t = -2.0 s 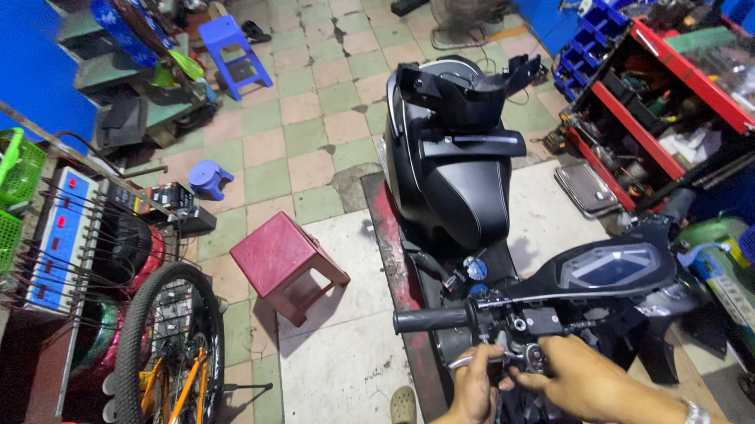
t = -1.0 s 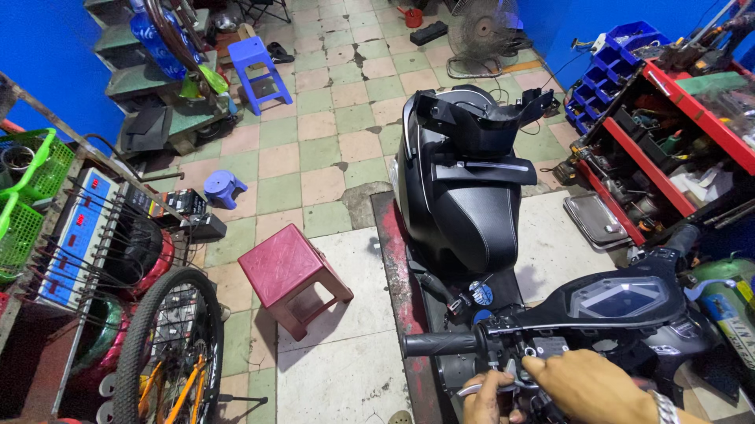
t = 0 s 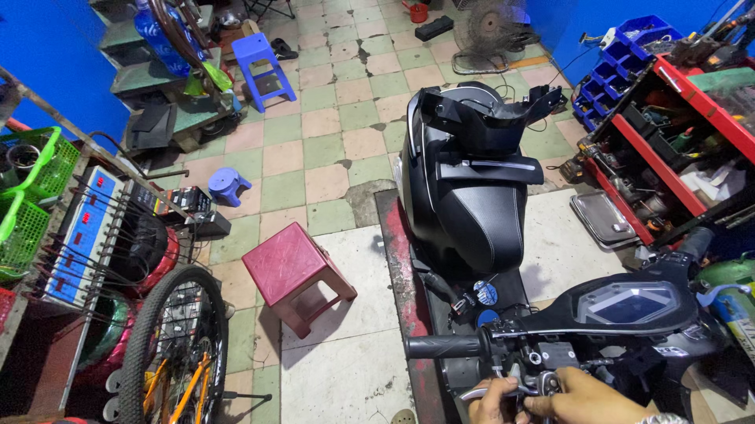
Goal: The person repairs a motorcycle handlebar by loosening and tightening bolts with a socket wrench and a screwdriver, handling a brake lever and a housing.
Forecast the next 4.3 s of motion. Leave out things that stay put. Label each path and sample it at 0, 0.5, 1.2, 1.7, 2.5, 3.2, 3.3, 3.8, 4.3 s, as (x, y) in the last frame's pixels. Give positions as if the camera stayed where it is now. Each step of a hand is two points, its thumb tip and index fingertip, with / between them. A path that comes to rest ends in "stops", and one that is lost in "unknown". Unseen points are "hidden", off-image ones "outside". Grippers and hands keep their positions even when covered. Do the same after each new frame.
silver brake lever: (484, 391) (483, 392) (486, 395) (486, 392) (489, 392) (488, 391) (487, 392) (489, 395) (494, 403)
left hand: (530, 389)/(517, 364) (540, 397)/(516, 363) (530, 384)/(515, 364) (510, 376)/(518, 379) (540, 390)/(519, 362) (510, 371)/(516, 371) (514, 373)/(519, 374) (508, 373)/(517, 373) (522, 383)/(518, 381)
right hand: (532, 408)/(536, 396) (540, 416)/(540, 394) (549, 418)/(552, 390) (537, 411)/(544, 394) (529, 400)/(546, 389) (537, 414)/(551, 390) (549, 415)/(550, 377) (528, 408)/(544, 400) (582, 416)/(551, 380)

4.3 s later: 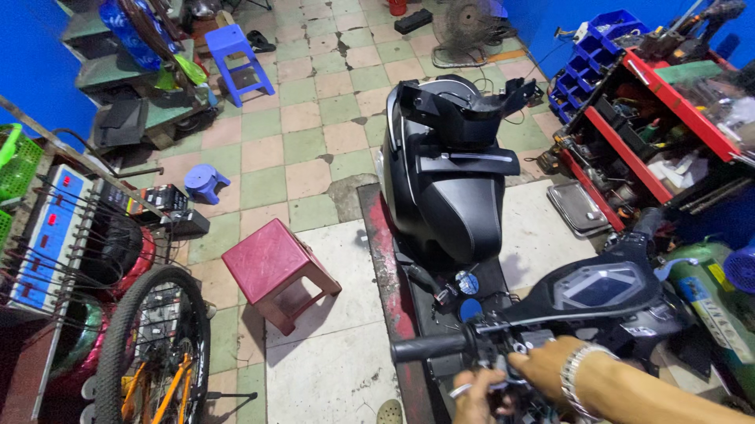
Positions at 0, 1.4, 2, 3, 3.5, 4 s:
scooter handlebar with dashboard housing: (569, 306) (553, 316) (554, 308) (563, 312) (570, 315) (557, 305)
silver brake lever: (472, 386) (475, 393) (473, 381) (502, 384) (476, 394) (485, 403)
left hand: (498, 366)/(494, 364) (481, 378)/(489, 379) (481, 349)/(496, 353) (496, 353)/(502, 354) (482, 389)/(490, 387) (488, 388)/(501, 387)
right hand: (554, 393)/(525, 362) (548, 409)/(521, 373) (535, 383)/(526, 359) (549, 383)/(536, 370) (511, 383)/(523, 416) (521, 412)/(533, 407)

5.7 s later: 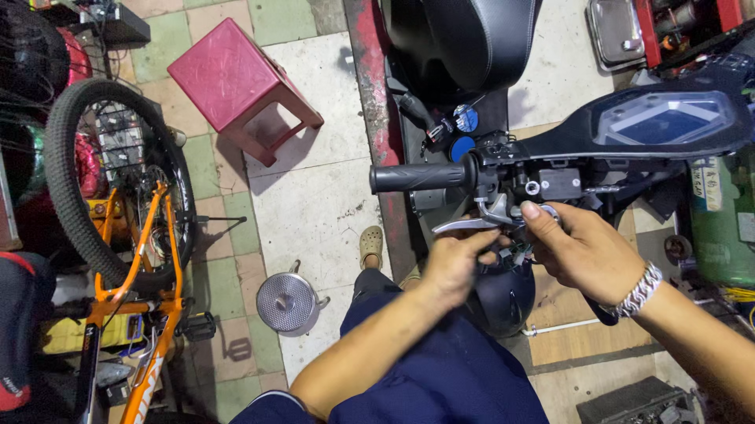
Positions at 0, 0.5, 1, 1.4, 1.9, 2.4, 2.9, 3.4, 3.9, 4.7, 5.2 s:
ratchet socket wrench: (580, 273) (574, 253) (542, 206) (553, 269) (547, 216) (563, 278) (547, 286) (547, 288) (546, 294) (560, 263) (533, 204)
open-ended steel spanner: (510, 254) (506, 254) (503, 254) (500, 254) (494, 255) (487, 256) (523, 278) (511, 260) (520, 268) (498, 241) hidden
scooter handlebar with dashboard housing: (608, 141) (613, 133) (609, 127) (609, 125) (605, 135) (601, 130) (601, 131) (598, 133) (603, 136) (606, 131) (603, 124)
silver brake lever: (472, 224) (472, 224) (472, 224) (472, 224) (472, 224) (472, 224) (472, 224) (472, 224) (472, 224) (468, 218) (461, 207)
left hand: (498, 229)/(503, 221) (496, 223)/(502, 225) (474, 201)/(485, 208) (494, 223)/(505, 222) (474, 239)/(486, 230) (483, 239)/(492, 223) (514, 256)/(510, 231) (504, 226)/(495, 205) (516, 244)/(519, 232) (497, 222)/(501, 212) (490, 195)/(501, 214)
right hand: (527, 208)/(535, 247) (521, 202)/(537, 240) (514, 204)/(536, 223) (530, 191)/(523, 232) (525, 215)/(542, 247) (532, 208)/(534, 247) (536, 201)/(538, 240) (537, 201)/(539, 241) (534, 203)/(534, 241) (523, 203)/(526, 243) (503, 200)/(530, 228)

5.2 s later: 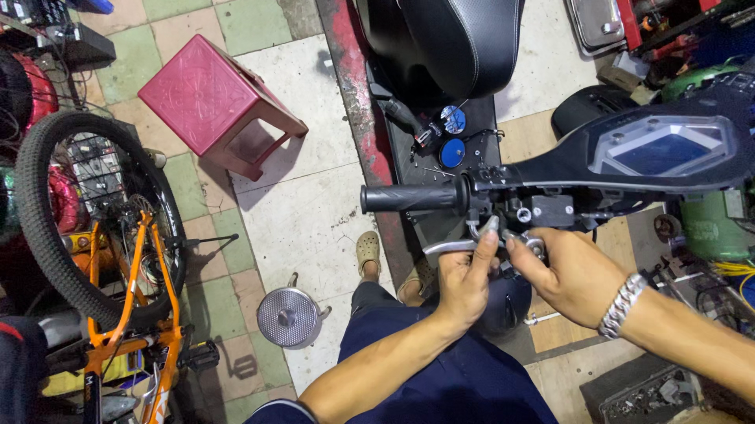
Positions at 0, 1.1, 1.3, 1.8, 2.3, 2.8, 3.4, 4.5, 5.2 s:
ratchet socket wrench: (534, 247) (524, 263) (485, 324) (511, 262) (510, 262) (505, 268) (512, 273) (457, 301) (566, 255)
scooter handlebar with dashboard housing: (599, 165) (585, 173) (582, 176) (577, 175) (575, 174) stops
silver brake lever: (460, 245) (451, 258) (446, 260) (444, 260) (440, 261) stops
left hand: (490, 237)/(501, 253) (484, 252)/(485, 269) (479, 255)/(484, 266) (476, 254)/(480, 268) (474, 254)/(475, 270) (466, 256)/(473, 267) (473, 258)/(478, 267) stops
right hand: (504, 245)/(532, 269) (501, 274)/(532, 279) (513, 248)/(489, 275) (497, 278)/(524, 278) (500, 281)/(520, 282) (472, 258)/(471, 279) (490, 286)/(529, 296) (469, 257)/(478, 300) (520, 267)/(520, 248)

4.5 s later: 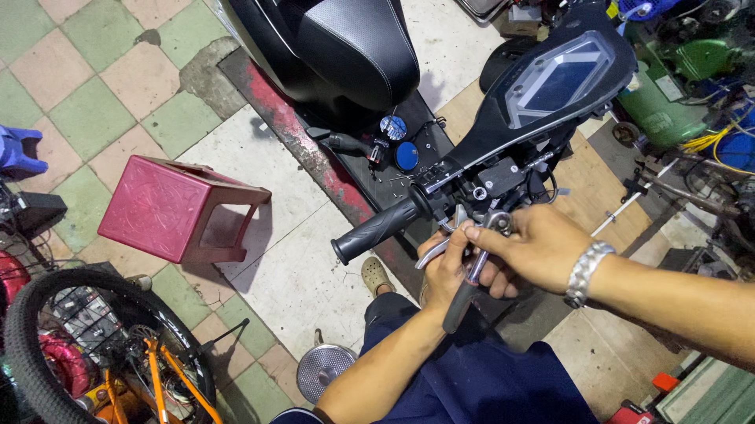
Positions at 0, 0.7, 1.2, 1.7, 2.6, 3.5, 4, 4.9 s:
ratchet socket wrench: (474, 273) (552, 184) (520, 229) (490, 271) (521, 216) (519, 266) (446, 240) (378, 215)
scooter handlebar with dashboard housing: (523, 118) (525, 114) (526, 115) (522, 116) (520, 116) (521, 115) (544, 147) (544, 147)
silver brake lever: (440, 246) (442, 246) (443, 248) (440, 247) (449, 242) (447, 237) (485, 271) hidden
left hand: (464, 226)/(474, 236) (468, 224)/(474, 231) (467, 226)/(475, 235) (465, 225)/(474, 237) (470, 230)/(475, 221) (435, 221)/(448, 225) (373, 190)/(374, 196) (343, 181)/(350, 180)
right hand: (465, 227)/(493, 264) (516, 215)/(508, 197) (529, 246)/(510, 207) (498, 235)/(502, 229) (527, 239)/(528, 210) (514, 250)/(514, 272) (423, 255)/(416, 264) (384, 190)/(374, 200)

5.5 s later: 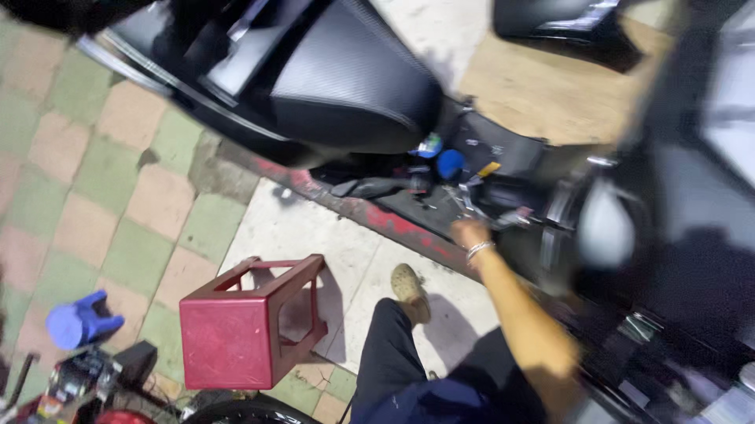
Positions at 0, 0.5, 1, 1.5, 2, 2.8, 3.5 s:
scooter handlebar with dashboard housing: (696, 200) outside outside outside outside (742, 133) (722, 188)
silver brake lever: hidden (682, 417) outside outside outside outside hidden
left hand: outside/(503, 419) outside outside outside (741, 423)/outside outside outside
right hand: (443, 210)/(449, 210) (699, 419)/(630, 389) outside outside outside outside outside

